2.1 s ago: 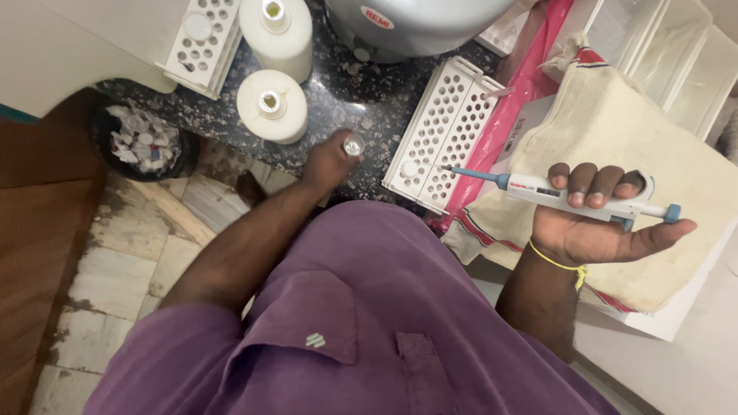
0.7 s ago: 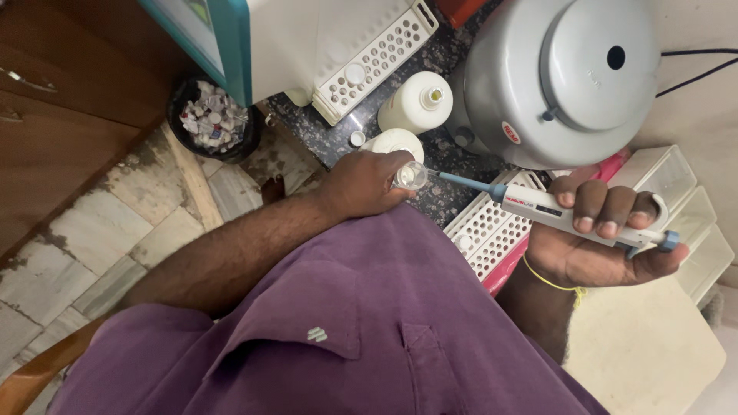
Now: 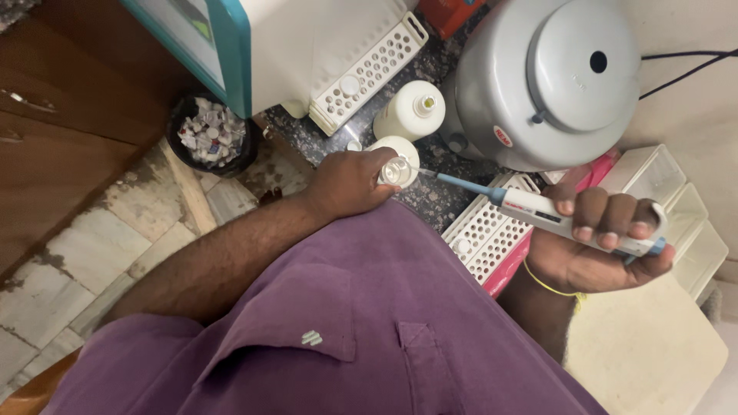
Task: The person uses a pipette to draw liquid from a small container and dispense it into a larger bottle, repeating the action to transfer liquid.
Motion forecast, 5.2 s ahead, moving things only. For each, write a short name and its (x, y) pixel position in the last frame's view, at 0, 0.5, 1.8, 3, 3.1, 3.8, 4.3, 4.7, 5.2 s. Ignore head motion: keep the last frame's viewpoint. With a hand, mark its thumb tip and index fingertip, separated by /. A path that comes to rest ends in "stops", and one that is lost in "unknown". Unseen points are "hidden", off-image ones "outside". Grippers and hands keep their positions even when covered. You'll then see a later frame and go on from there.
white and blue micropipette: (548, 217) (561, 167) (480, 110) (457, 107) (456, 108) (497, 121) (562, 185) (533, 204) (532, 204)
left hand: (398, 189)/(395, 159) (395, 182)/(397, 151) (392, 188)/(398, 158) (393, 190)/(397, 159) (394, 190)/(398, 159) (395, 190)/(400, 157) (397, 179)/(396, 147) (401, 179)/(398, 145) (408, 183)/(403, 144)
right hand: (674, 246)/(629, 242) (687, 210)/(645, 196) (572, 103)/(534, 90) (531, 85)/(493, 79) (533, 84)/(492, 79) (614, 130)/(546, 113) (725, 249)/(639, 210) (694, 258)/(602, 228) (682, 268)/(596, 230)

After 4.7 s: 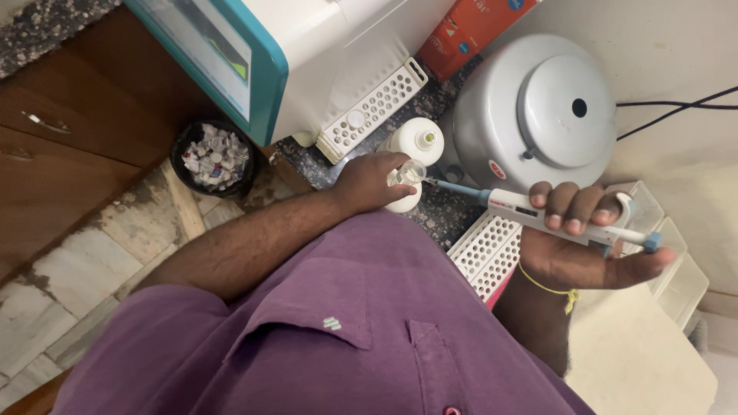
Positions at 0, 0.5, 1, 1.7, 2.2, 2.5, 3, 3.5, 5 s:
white and blue micropipette: (535, 213) (534, 213) (529, 211) (528, 215) (567, 185) (543, 163) (511, 144) (488, 129) (464, 124)
right hand: (675, 259)/(596, 232) (666, 269)/(592, 235) (652, 255)/(591, 232) (641, 251)/(594, 240) (682, 233)/(637, 215) (641, 193)/(599, 178) (589, 157)/(557, 144) (555, 124)/(521, 120) (525, 105)/(492, 101)

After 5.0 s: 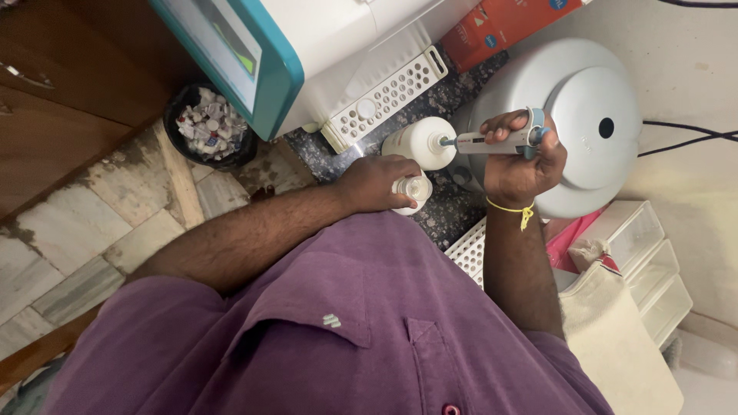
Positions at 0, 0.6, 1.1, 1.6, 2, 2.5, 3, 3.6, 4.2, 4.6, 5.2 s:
white and blue micropipette: (487, 143) (488, 145) (521, 162) (575, 206) (553, 223) (540, 215) (535, 216) (531, 217) (527, 220) (556, 227) (538, 184)
left hand: (413, 207)/(415, 176) (414, 206)/(417, 174) (416, 204)/(416, 173) (419, 195)/(418, 162) (419, 193)/(416, 161) (420, 195)/(418, 164) (418, 197)/(418, 162) (417, 196)/(415, 163) stops
right hand: (554, 133)/(519, 124) (571, 137)/(519, 125) (622, 179)/(562, 158) (700, 268)/(637, 226) (685, 285)/(616, 248) (662, 268)/(596, 237) (650, 262)/(595, 238) (642, 258)/(593, 239) (633, 258)/(589, 244) (674, 283)/(626, 264) (623, 216)/(587, 196)

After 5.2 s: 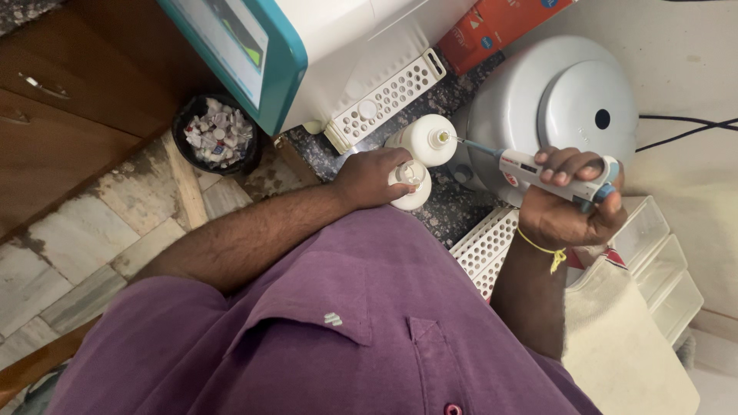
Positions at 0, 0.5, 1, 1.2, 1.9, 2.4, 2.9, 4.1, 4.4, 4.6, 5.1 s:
white and blue micropipette: (533, 172) (517, 153) (497, 140) (494, 138) (504, 140) (514, 145) (549, 175) (551, 251) (561, 272) (563, 280) (572, 289)
small clear vial: (408, 174) (408, 173) (408, 172) (408, 171) (405, 171) (406, 171) (410, 168) (438, 199) (449, 214) (451, 219) (450, 204)
left hand: (412, 190)/(408, 161) (412, 188)/(409, 160) (410, 186)/(407, 157) (410, 186)/(407, 158) (411, 187)/(405, 159) (412, 188)/(405, 159) (416, 184)/(410, 158) (441, 217)/(441, 188) (453, 231)/(454, 202) (455, 235)/(455, 208) (454, 222)/(451, 195)
right hand: (619, 200)/(582, 182) (601, 165)/(563, 155) (575, 134)/(538, 127) (571, 132)/(538, 120) (578, 138)/(539, 130) (596, 152)/(553, 140) (648, 204)/(597, 183) (657, 298)/(607, 278) (660, 320)/(615, 300) (661, 332)/(618, 311) (676, 350)/(642, 330)

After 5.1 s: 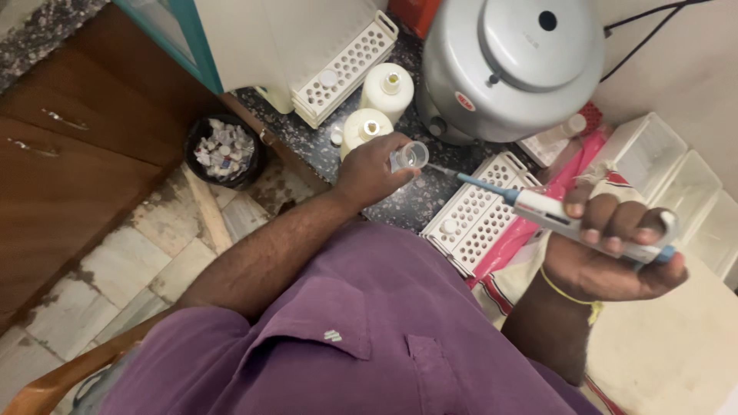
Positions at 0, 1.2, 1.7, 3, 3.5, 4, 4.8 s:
white and blue micropipette: (553, 216) (481, 65) (459, 48) (421, 27) (412, 20) (405, 27) (405, 29)
small clear vial: (409, 157) (378, 99) (375, 101) (374, 98) (373, 95) stops
left hand: (417, 174)/(409, 147) (387, 115)/(373, 87) (386, 116)/(372, 89) (384, 114)/(369, 87) stops
right hand: (681, 257)/(634, 243) (577, 74)/(520, 59) (552, 26)/(496, 27) outside outside outside outside

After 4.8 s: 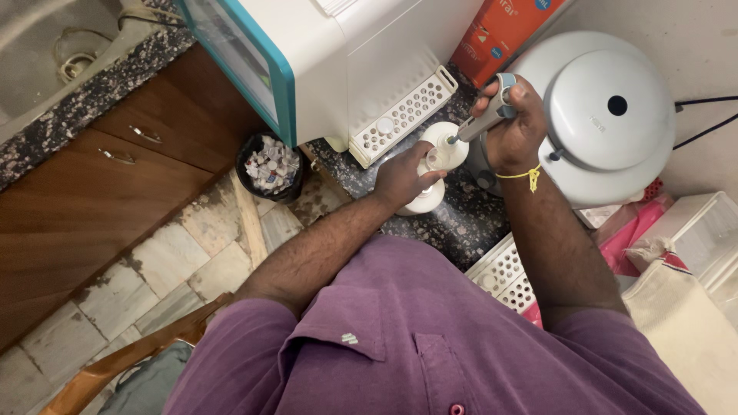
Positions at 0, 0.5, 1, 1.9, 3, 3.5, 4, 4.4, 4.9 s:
white and blue micropipette: (482, 120) (483, 123) (511, 138) (560, 175) (554, 172) (551, 172) (558, 176) (569, 163) (538, 155)
right hand: (518, 88)/(494, 90) (529, 88)/(498, 93) (587, 121)/(541, 118) (684, 200)/(615, 178) (659, 186)/(617, 173) (653, 186)/(617, 177) (669, 192)/(626, 182) (688, 195)/(631, 169) (630, 164)/(601, 149)

